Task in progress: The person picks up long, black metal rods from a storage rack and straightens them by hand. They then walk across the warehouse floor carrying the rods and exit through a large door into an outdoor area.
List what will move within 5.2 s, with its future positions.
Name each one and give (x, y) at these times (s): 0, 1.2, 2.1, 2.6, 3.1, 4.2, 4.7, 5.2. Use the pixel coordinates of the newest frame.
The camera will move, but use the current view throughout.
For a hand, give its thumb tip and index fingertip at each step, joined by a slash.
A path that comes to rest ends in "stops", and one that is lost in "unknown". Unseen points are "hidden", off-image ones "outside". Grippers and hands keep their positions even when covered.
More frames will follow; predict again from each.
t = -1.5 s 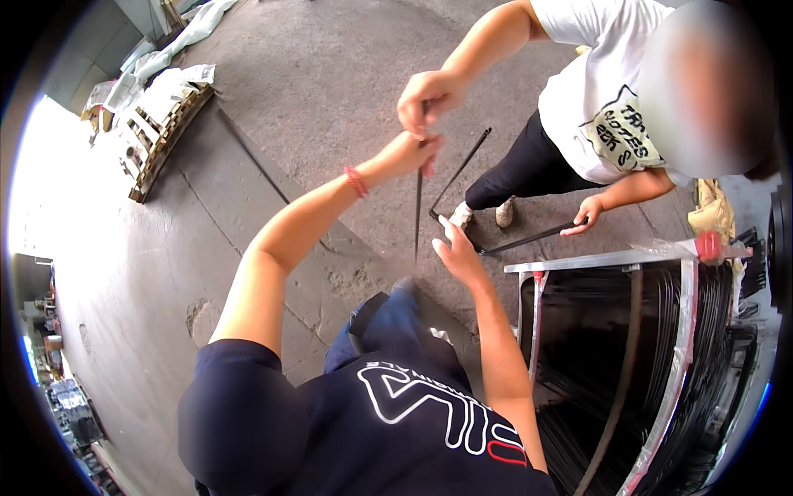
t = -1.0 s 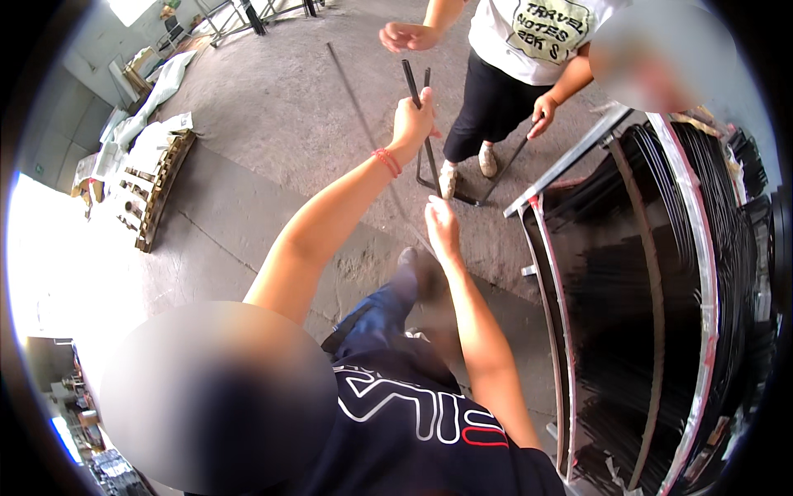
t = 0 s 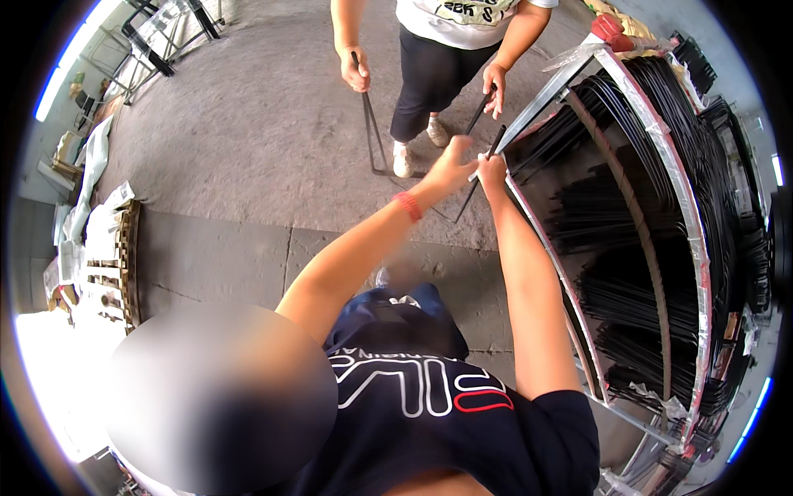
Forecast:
black U-shaped metal rod: (436, 211) (423, 138) (426, 122) hidden hidden hidden hidden hidden
left hand: (473, 161)/(465, 143) (363, 101)/(359, 79) (367, 83)/(352, 75) (359, 82)/(349, 75) (362, 86)/(353, 83) (352, 98)/(352, 79) (351, 101)/(358, 77) (580, 60)/(585, 52)
right hand: (477, 152)/(480, 155) (466, 116)/(470, 116) (493, 101)/(487, 105) (499, 103)/(493, 107) (499, 104)/(492, 108) (485, 108)/(490, 98) (476, 113)/(486, 90) (638, 95)/(638, 83)

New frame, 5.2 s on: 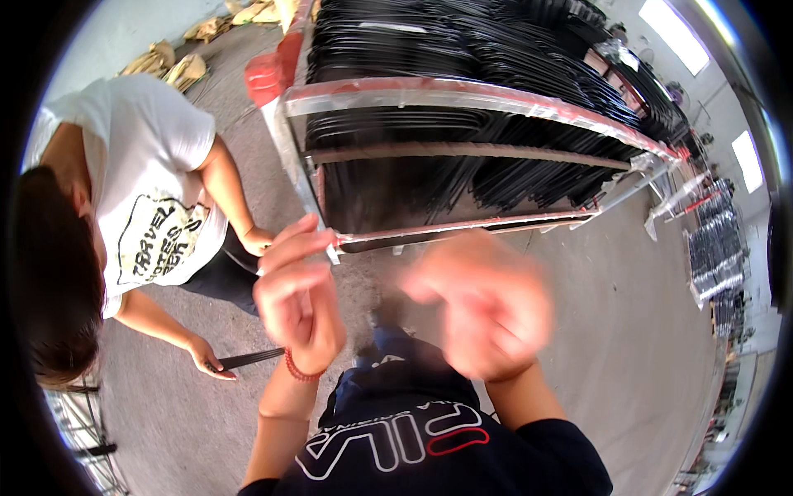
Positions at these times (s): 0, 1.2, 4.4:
left hand: (323, 275)/(316, 269) (532, 96)/(528, 90) unknown
right hand: (435, 291)/(419, 277) (583, 103)/(581, 98) unknown

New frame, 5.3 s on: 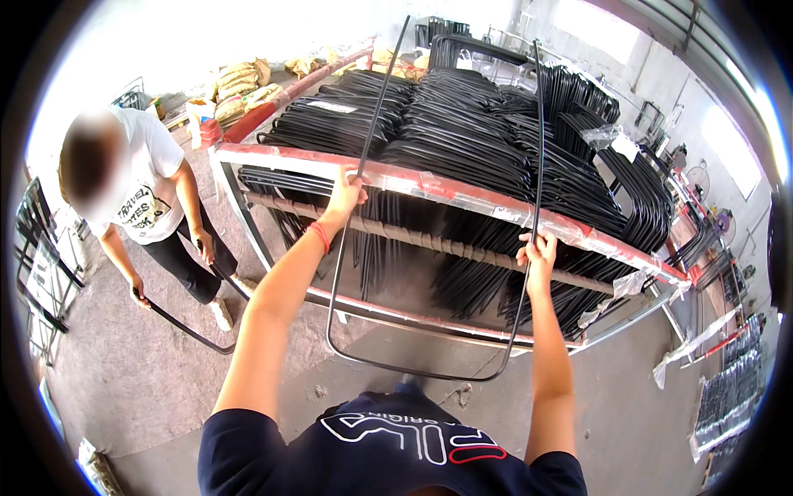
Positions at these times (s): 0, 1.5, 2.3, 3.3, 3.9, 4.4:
black U-shaped metal rod: (419, 373) (407, 371) (377, 379) (377, 384) (380, 385) (379, 379)
left hand: (359, 180)/(358, 170) (356, 278)/(358, 275) (356, 296)/(356, 292) (350, 299)/(354, 295) (352, 301)/(355, 298) (353, 324)/(357, 321)
right hand: (532, 241)/(537, 234) (484, 323)/(486, 318) (480, 340)/(482, 334) (478, 341)/(480, 337) (481, 342)/(482, 338) (480, 354)/(481, 350)

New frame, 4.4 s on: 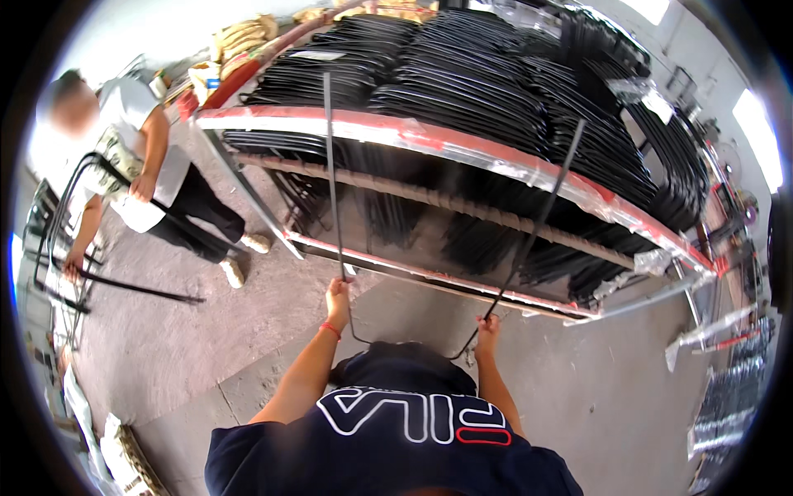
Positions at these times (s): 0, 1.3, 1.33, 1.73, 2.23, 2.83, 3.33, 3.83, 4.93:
black U-shaped metal rod: (372, 343) (454, 348) (452, 347) (433, 350) (395, 345) (420, 362) (394, 342) (393, 351) (380, 379)
left hand: (347, 285)/(351, 281) (336, 306)/(337, 300) (335, 308)/(336, 301) (309, 316)/(311, 311) (324, 306)/(326, 301) (342, 312)/(344, 309) (290, 232)/(293, 227) (289, 210)/(293, 203) (258, 250)/(260, 244)
right hand: (482, 322)/(484, 318) (475, 322)/(475, 315) (474, 322)/(474, 314) (455, 307)/(457, 302) (467, 285)/(469, 279) (483, 303)/(484, 302) (474, 227)/(475, 226) (480, 212)/(482, 212) (440, 226)/(442, 228)

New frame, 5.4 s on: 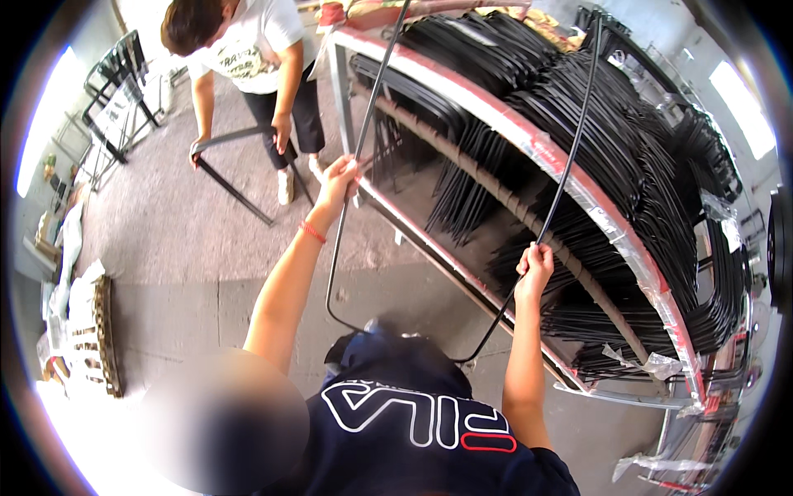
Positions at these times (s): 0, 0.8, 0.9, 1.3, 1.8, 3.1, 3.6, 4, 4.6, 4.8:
black U-shaped metal rod: (399, 348) (387, 336) (384, 337) (384, 337) (400, 341) (470, 364) (471, 353) (430, 325) (465, 274) (474, 278)
left hand: (354, 165)/(358, 163) (371, 143)/(370, 165) (371, 143)/(370, 165) (377, 143)/(377, 165) (387, 145)/(388, 168) (398, 177)/(404, 197) (356, 190)/(365, 209) (379, 160)/(392, 172) (383, 157)/(395, 169) (391, 175)/(402, 186)
right hand: (533, 244)/(533, 246) (553, 250)/(543, 258) (554, 251)/(543, 258) (554, 251)/(543, 258) (557, 257)/(547, 271) (553, 301)/(540, 315) (535, 279)/(527, 295) (582, 262)/(569, 281) (675, 177)/(665, 183) (655, 185)/(644, 182)

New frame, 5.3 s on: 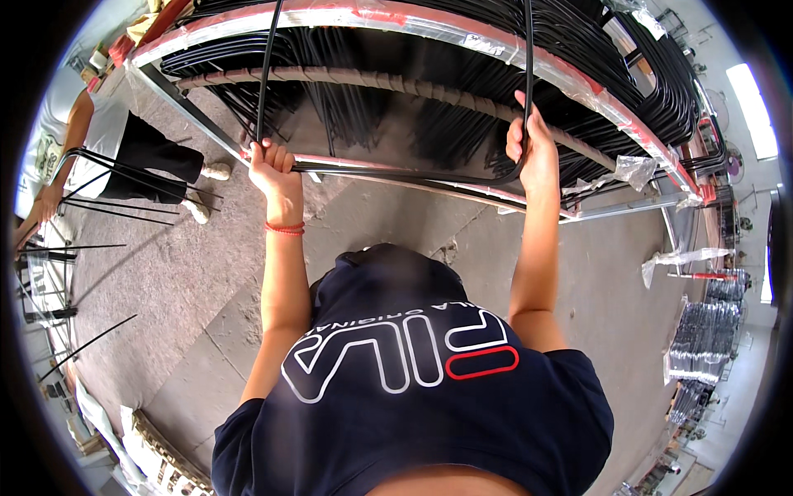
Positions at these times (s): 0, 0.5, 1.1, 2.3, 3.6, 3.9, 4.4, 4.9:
black U-shaped metal rod: (390, 172) (374, 176) (331, 223) (297, 194) (395, 153) (426, 149) (452, 149) (438, 152)
left hand: (252, 140)/(267, 143) (240, 142)/(258, 125) (209, 139)/(217, 123) (263, 141)/(279, 134) (243, 127)/(263, 99) (268, 139)/(293, 99) (315, 144)/(304, 106) (287, 136)/(294, 113)
right hand: (537, 112)/(519, 95) (535, 149)/(517, 123) (533, 220)/(519, 107) (394, 230)/outside (558, 143)/(539, 110) (582, 148)/(559, 113) (597, 149)/(575, 117) (598, 170)/(573, 134)

